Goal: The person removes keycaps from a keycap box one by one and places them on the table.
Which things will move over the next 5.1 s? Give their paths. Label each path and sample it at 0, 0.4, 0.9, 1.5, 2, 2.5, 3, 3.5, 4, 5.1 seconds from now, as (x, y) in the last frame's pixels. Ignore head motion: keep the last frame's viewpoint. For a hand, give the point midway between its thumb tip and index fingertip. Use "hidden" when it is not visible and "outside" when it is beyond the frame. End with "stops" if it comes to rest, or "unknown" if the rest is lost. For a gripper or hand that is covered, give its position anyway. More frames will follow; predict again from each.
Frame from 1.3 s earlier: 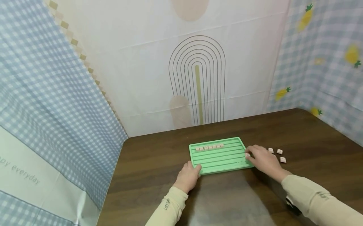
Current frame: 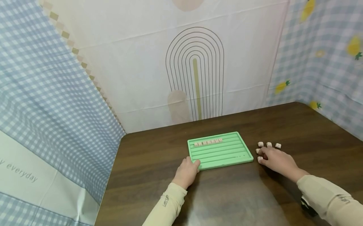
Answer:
pale pink keycap: (221, 140) (221, 140) (221, 140) (220, 141) (220, 142) (239, 138) (270, 157) (268, 160) stops
right hand: (259, 158) (241, 145) (221, 142) (221, 142) (221, 142) (237, 139) (268, 158) (268, 160) (268, 158) (216, 143)

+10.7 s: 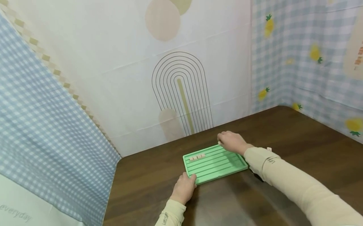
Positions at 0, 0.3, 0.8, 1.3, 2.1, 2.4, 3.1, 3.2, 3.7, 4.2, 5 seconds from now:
pale pink keycap: (220, 143) (244, 142) (278, 163) (277, 164) hidden hidden (279, 165) stops
pale pink keycap: (203, 156) (203, 156) (203, 156) (203, 156) (203, 156) (203, 156) (202, 155) (202, 155) (202, 155) (204, 153) (254, 167)
right hand: (221, 144) (245, 144) (277, 164) (278, 164) (248, 151) (220, 153) (203, 155) (204, 155) (203, 155) (206, 153) (254, 168)

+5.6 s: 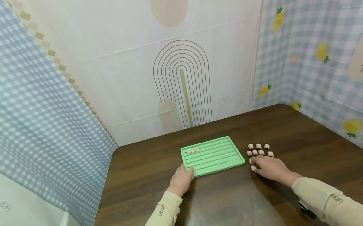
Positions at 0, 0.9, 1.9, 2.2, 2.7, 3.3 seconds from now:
pale pink keycap: (197, 150) (197, 150) (197, 151) (197, 150) (199, 150) (213, 145)
right hand: (253, 168) (216, 151) (197, 150) (198, 149) (199, 149) (214, 146)

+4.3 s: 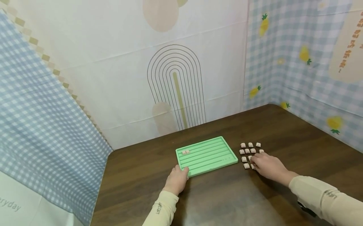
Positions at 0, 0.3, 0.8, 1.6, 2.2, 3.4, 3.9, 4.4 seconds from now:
pale pink keycap: (188, 152) (188, 152) (188, 152) (188, 152) (186, 152) (203, 147) (255, 159) (260, 165)
right hand: (254, 165) (254, 165) (249, 158) (197, 150) (188, 151) (203, 148) (253, 160) (260, 166)

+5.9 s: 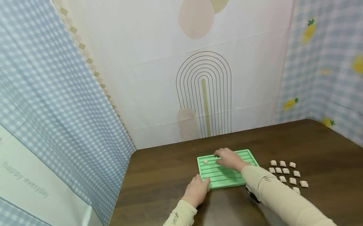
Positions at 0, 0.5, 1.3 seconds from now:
right hand: (216, 159) (205, 161) (209, 158)

